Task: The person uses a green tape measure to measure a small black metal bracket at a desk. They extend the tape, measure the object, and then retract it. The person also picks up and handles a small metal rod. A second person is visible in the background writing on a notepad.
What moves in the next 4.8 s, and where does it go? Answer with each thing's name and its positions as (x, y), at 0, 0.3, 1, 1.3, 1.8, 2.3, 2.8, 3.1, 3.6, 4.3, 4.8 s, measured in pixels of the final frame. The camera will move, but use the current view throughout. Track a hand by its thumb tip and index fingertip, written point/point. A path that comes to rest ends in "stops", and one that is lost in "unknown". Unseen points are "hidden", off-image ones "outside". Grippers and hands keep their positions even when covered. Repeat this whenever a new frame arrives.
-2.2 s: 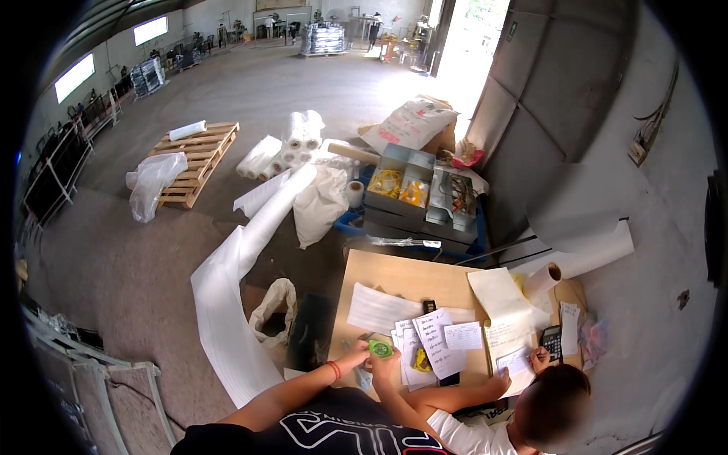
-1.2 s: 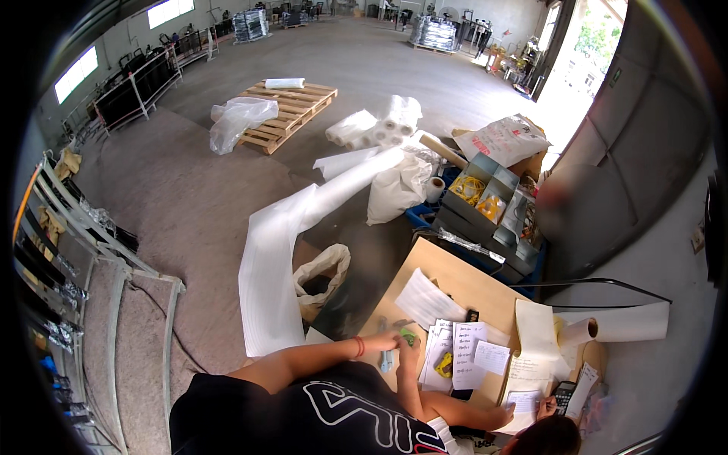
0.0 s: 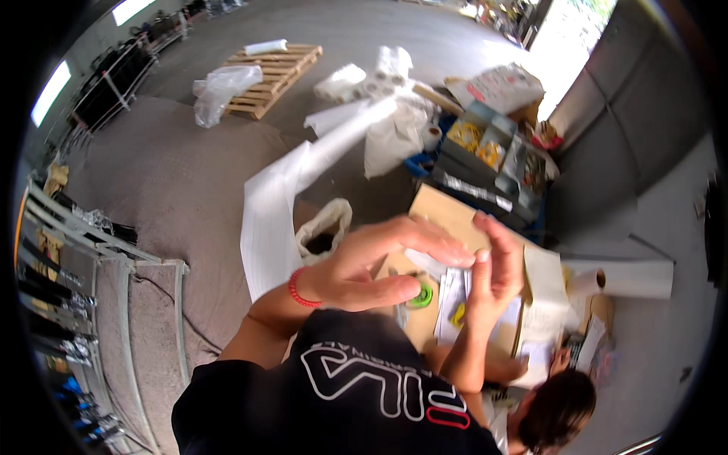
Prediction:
small white foam sheet: (427, 260) (427, 260) (427, 260) (440, 252) (455, 256) (441, 260) stops
left hand: (418, 285)/(452, 258) (363, 402)/(372, 404) (393, 208)/(405, 199) (410, 262)/(415, 251) (424, 257)/(430, 244) (399, 273)/(404, 270) (403, 294)/(411, 289) (421, 304)/(428, 298) (426, 319)/(433, 316) (423, 313)/(433, 310) (424, 313)/(435, 311)
right hand: (482, 248)/(489, 223) (558, 436)/(583, 409) (525, 293)/(524, 278) (393, 293)/(391, 289) (390, 297)/(387, 291) (394, 295)/(391, 290) (395, 290)/(393, 289) (401, 274)/(403, 271) (409, 280)/(407, 276) (406, 283)/(405, 280) (403, 284)/(402, 281)

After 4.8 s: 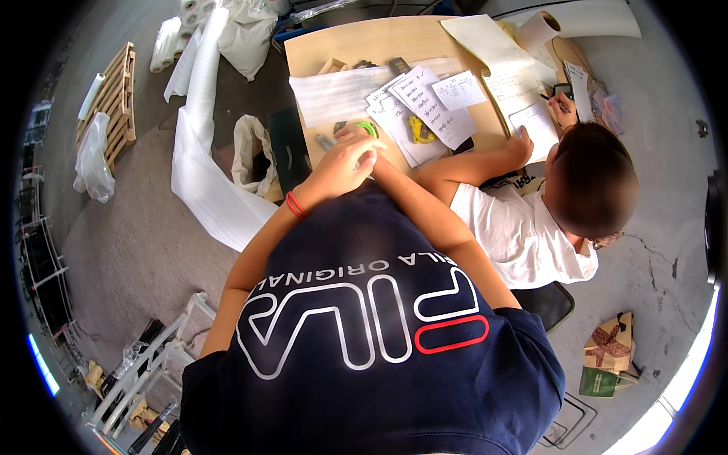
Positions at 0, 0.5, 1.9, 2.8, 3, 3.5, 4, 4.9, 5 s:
left hand: (373, 158)/(381, 147) (372, 157)/(379, 148) (381, 161)/(389, 152) (337, 147)/(339, 138) (344, 161)/(347, 155) (350, 165)/(353, 161) (349, 162)/(353, 156) (356, 163)/(362, 152) (357, 163)/(363, 151)
right hand: (341, 140)/(339, 138) (341, 144)/(340, 143) (340, 142)/(340, 140) (386, 142)/(381, 139) (376, 155)/(370, 155) (371, 150)/(365, 147) (372, 142)/(362, 140) stops

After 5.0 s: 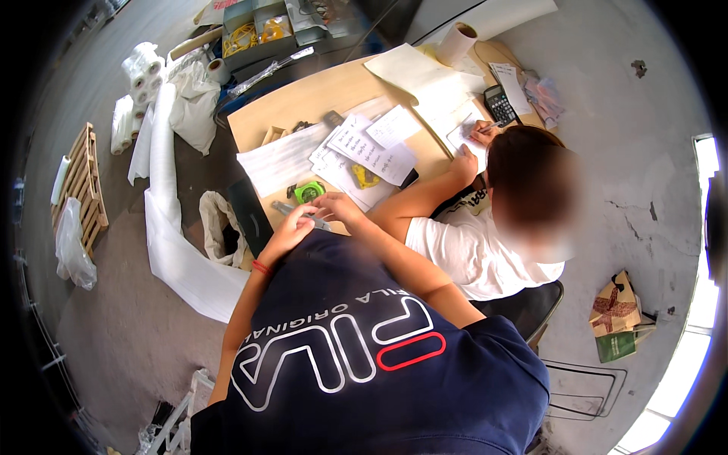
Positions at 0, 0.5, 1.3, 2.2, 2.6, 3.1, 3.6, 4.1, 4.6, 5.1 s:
left hand: (312, 223)/(316, 211) (309, 222)/(313, 211) (300, 217)/(302, 198) (302, 217)/(293, 191) (302, 219)/(297, 193) (303, 219)/(296, 191) (297, 204)/(303, 195) (296, 197)/(304, 191) (297, 202)/(299, 187) (300, 220)/(299, 204)

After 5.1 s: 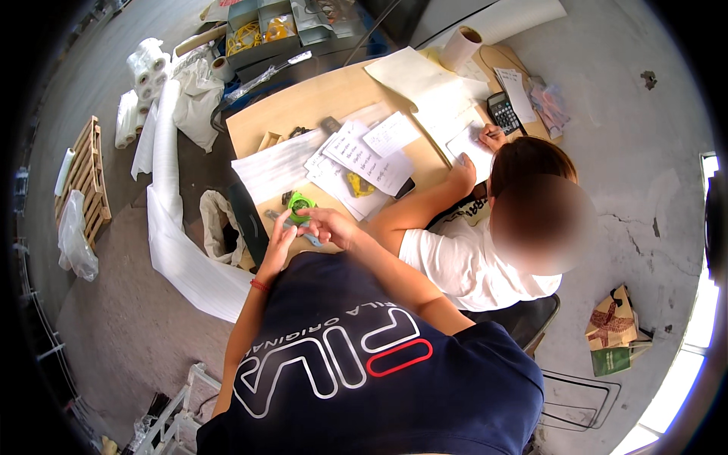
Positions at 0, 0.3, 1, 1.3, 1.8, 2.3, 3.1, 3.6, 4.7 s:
left hand: (294, 228)/(293, 210) (296, 232)/(292, 213) (303, 233)/(287, 210) (307, 236)/(295, 217) (311, 249)/(308, 230) (310, 278)/(304, 252) (332, 333)/(332, 318) (364, 356)/(367, 358) (320, 280)/(321, 275)
right hand: (312, 211)/(300, 213) (309, 224)/(295, 224) (316, 226)/(305, 221) (309, 232)/(305, 237) (311, 245)/(306, 248) (310, 262)/(306, 249) (306, 248)/(304, 232) (322, 326)/(318, 317) (316, 267)/(320, 261)

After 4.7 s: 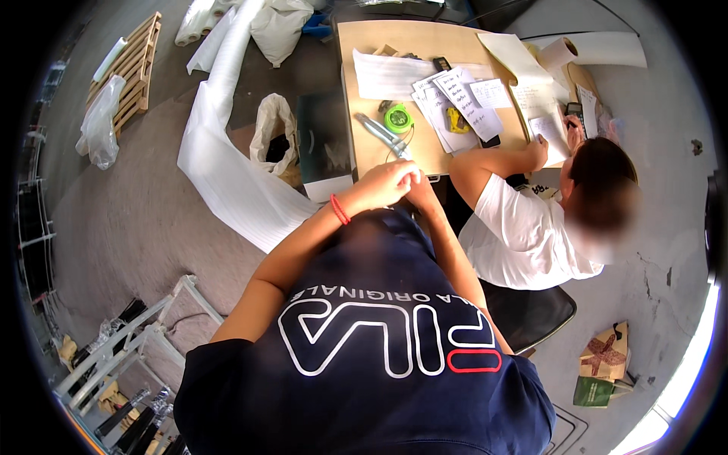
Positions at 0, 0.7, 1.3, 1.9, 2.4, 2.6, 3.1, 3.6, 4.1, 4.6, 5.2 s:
green tape measure: (397, 118) (399, 115) (396, 113) (403, 110) (409, 108) stops
small white foam sheet: (392, 76) (388, 77) (421, 59) (416, 64) (420, 66) (411, 67) (413, 66) (405, 67) (384, 75) stops
small dark metal bracket: hidden hidden (415, 76) (415, 76) hidden hidden hidden (401, 90) (402, 85) (383, 107) (399, 106)
left hand: (409, 184)/(412, 180) (365, 112)/(361, 90) (393, 59)/(392, 37) (388, 61)/(384, 40) (407, 78)/(410, 55) (390, 76)/(393, 53) (396, 73)/(399, 52) (391, 81)/(389, 60) (380, 101)/(382, 98) (362, 90)/(373, 89) (388, 89)/(400, 92)
right hand: (393, 180)/(397, 178) (399, 129)/(400, 116) (393, 121)/(393, 110) (381, 118)/(381, 108) (371, 107)/(379, 105) (372, 106)/(379, 108) (364, 113)/(380, 105) (395, 87)/(386, 87) (424, 104)/(408, 103) (402, 118)/(393, 116) (393, 111)/(384, 120)

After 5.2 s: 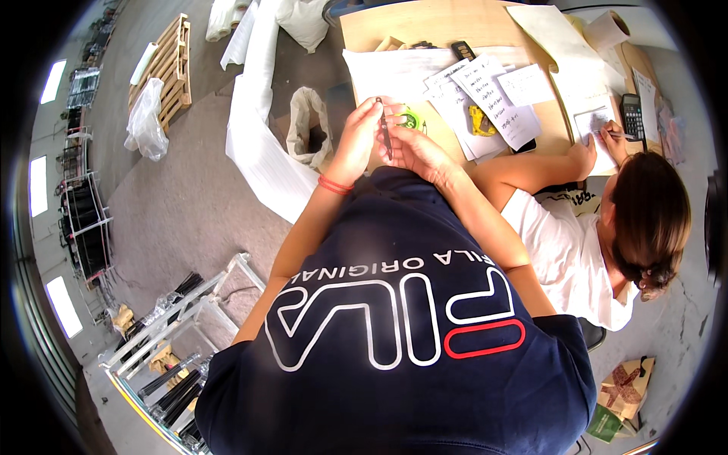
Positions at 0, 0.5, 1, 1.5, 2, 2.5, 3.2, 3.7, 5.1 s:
small dark metal bracket: (384, 129) (400, 118) (398, 120) (403, 128) (402, 128) (388, 126) (384, 130) (386, 129) (387, 136)
left hand: (378, 103)/(395, 103) (384, 114)/(391, 108) (391, 135)/(385, 126) (391, 134)/(391, 130) (386, 128)/(385, 122) (380, 125)/(397, 120) (373, 121)/(379, 119) (375, 121)/(384, 119) (380, 129)/(387, 123)
right hand: (392, 125)/(382, 137) (405, 115)/(393, 122) (415, 108)/(398, 111) (413, 111)/(402, 117) (404, 119)/(396, 119) (391, 136)/(380, 133) (397, 125)/(379, 130) (395, 129)/(376, 140) (394, 132)/(382, 134)

